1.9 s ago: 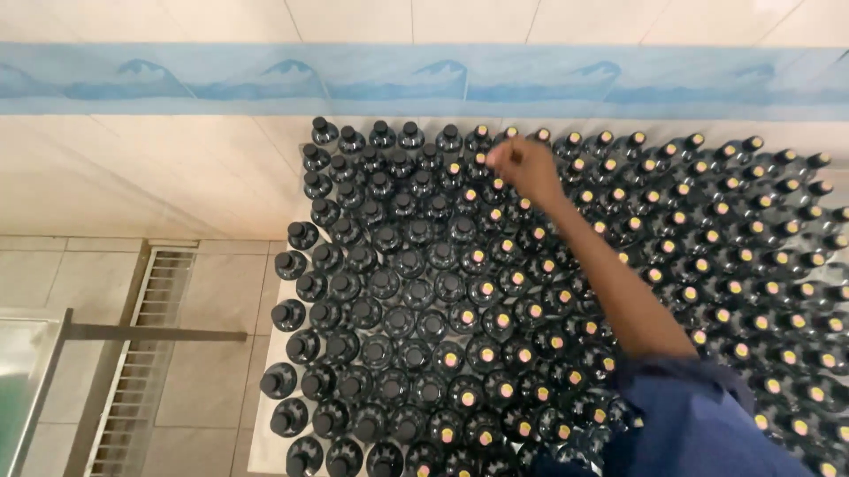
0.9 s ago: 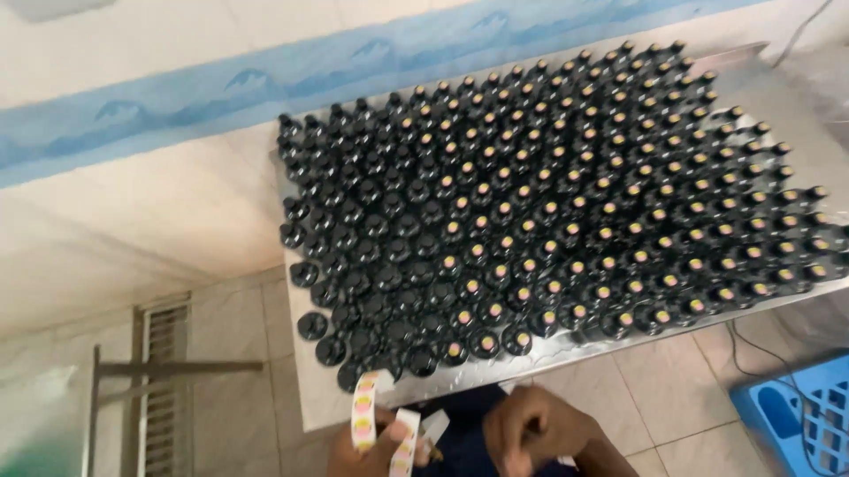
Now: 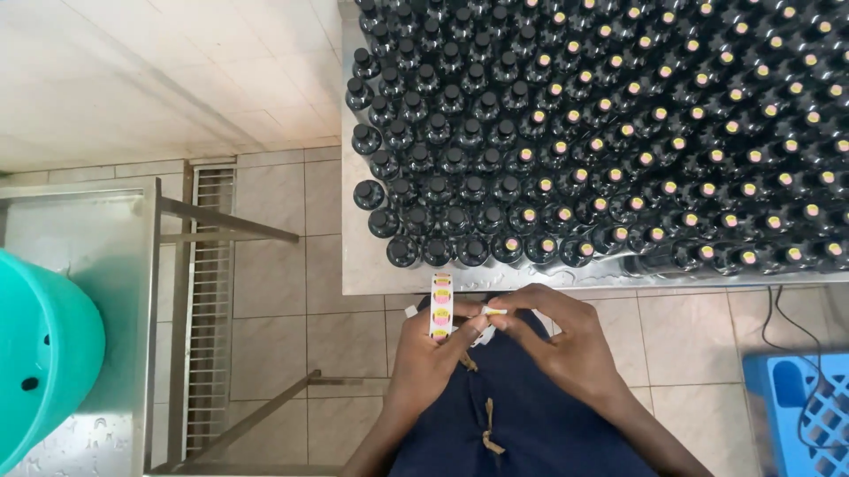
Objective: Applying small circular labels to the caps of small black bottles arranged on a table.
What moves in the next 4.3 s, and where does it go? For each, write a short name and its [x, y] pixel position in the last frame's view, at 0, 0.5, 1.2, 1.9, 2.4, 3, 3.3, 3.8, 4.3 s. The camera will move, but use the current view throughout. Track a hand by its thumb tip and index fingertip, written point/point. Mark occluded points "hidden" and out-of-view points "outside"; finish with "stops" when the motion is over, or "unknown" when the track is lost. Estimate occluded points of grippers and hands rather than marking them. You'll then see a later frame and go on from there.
white strips of round pink and yellow labels: [443, 310] [447, 315] [473, 300] [477, 302] [479, 301] [543, 297] [643, 288] outside outside
round pink and yellow label: hidden hidden hidden [539, 280] [575, 256] [652, 262] [800, 260] outside outside
left hand: [480, 318]/[487, 313] [493, 317]/[487, 333] [520, 316]/[514, 327] [518, 315]/[521, 312] [530, 318]/[522, 330] [578, 323]/[561, 301] [641, 316]/[631, 317] outside outside
right hand: [495, 319]/[490, 307] [513, 329]/[514, 315] [538, 311]/[545, 287] [537, 313]/[554, 267] [545, 327]/[566, 281] [609, 330]/[644, 275] [756, 314]/[788, 270] outside outside

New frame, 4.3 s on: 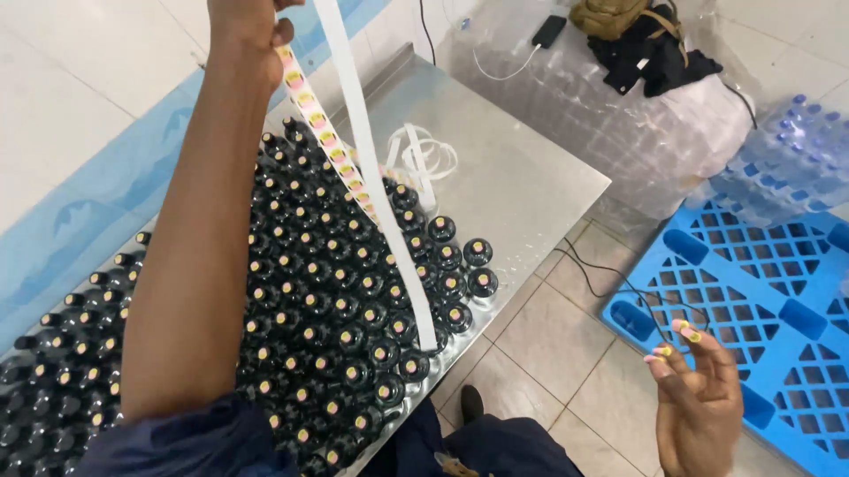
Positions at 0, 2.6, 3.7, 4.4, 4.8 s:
white strips of round pink and yellow labels: [322, 130] outside outside outside outside
right hand: [657, 364]/[690, 339] outside outside outside outside

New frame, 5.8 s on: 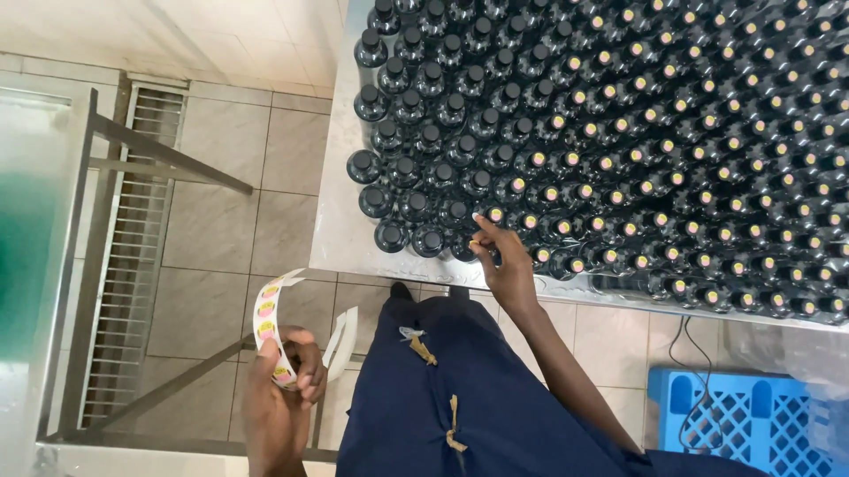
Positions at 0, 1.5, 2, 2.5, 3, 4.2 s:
white strips of round pink and yellow labels: [268, 327] [288, 319] [360, 292] [397, 264] [359, 299] [403, 367]
left hand: [271, 339]/[314, 341] [294, 333]/[331, 338] [369, 325]/[409, 320] [388, 317]/[425, 312] [319, 305]/[352, 327] [419, 386]/[422, 402]
right hand: [473, 247]/[478, 218] [459, 209]/[457, 197] [445, 245]/[453, 247] [404, 284]/[407, 289] [395, 348]/[399, 282] [437, 403]/[414, 410]

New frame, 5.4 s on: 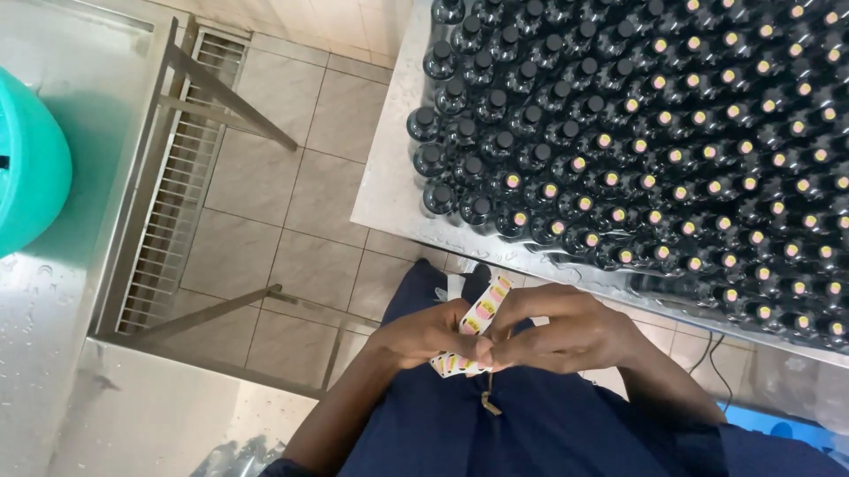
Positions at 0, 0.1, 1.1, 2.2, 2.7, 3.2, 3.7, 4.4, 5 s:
white strips of round pink and yellow labels: [475, 323] [474, 321] [435, 258] [451, 258] [456, 263] [460, 258] [462, 255] [407, 284] [399, 244]
round pink and yellow label: hidden hidden hidden hidden hidden [582, 232] [585, 219] [611, 127] hidden
left hand: [488, 346]/[472, 362] [494, 344]/[476, 361] [491, 296]/[474, 270] [490, 292]/[478, 290] [493, 283]/[489, 274] [501, 290]/[485, 292] [507, 287]/[502, 286] [441, 308]/[426, 315] [422, 284]/[431, 292]
right hand: [497, 354]/[494, 362] [497, 353]/[496, 359] [502, 294]/[519, 253] [508, 297]/[547, 244] [517, 288]/[550, 249] [517, 295]/[583, 258] [526, 285]/[585, 244] [572, 165]/[603, 136] [546, 141]/[556, 113]

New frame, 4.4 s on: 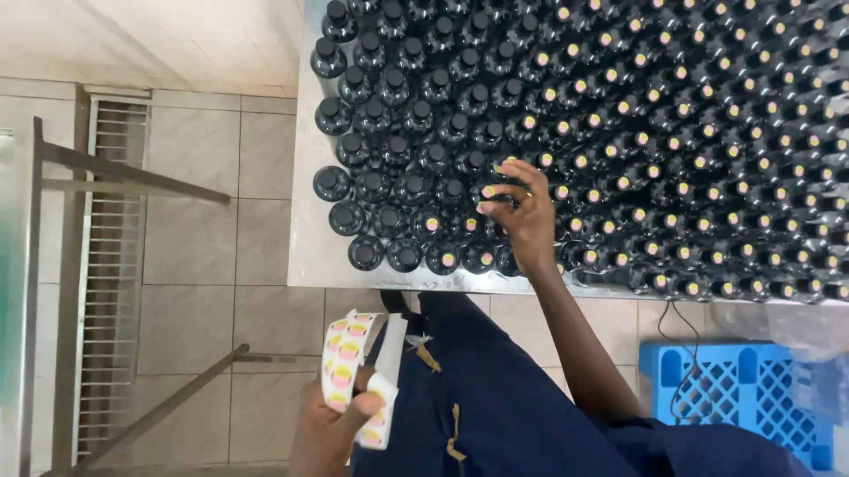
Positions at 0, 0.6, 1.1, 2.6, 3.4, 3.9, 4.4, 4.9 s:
white strips of round pink and yellow labels: [345, 364] [314, 348] [317, 331] [320, 316] [321, 322] [322, 325] [316, 355] [325, 363]
left hand: [382, 385]/[374, 387] [343, 391]/[359, 387] [345, 378]/[359, 376] [349, 362]/[358, 366] unknown
right hand: [482, 204]/[504, 172] [455, 180]/[457, 154] [461, 168]/[474, 137] [496, 130]/[506, 99] [510, 86]/[511, 85] [532, 63]/[521, 64] [384, 373]/[361, 356] [393, 363]/[381, 348]

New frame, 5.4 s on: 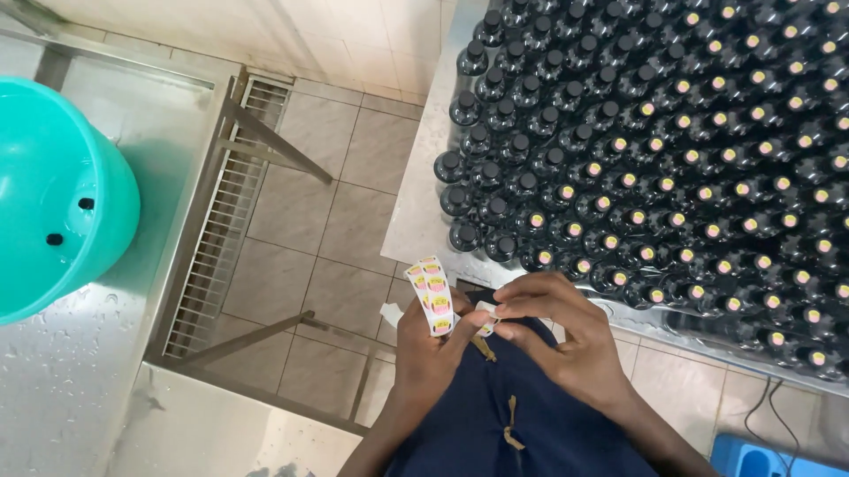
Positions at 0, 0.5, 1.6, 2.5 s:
white strips of round pink and yellow labels: [434, 297] [433, 292] [448, 291] [464, 297]
left hand: [483, 313]/[468, 317] [494, 312]/[495, 310] [505, 314]/[494, 319] [516, 320]/[503, 329]
right hand: [498, 326]/[499, 314] [507, 314]/[516, 289] [522, 315]/[531, 280] [532, 319]/[549, 281]

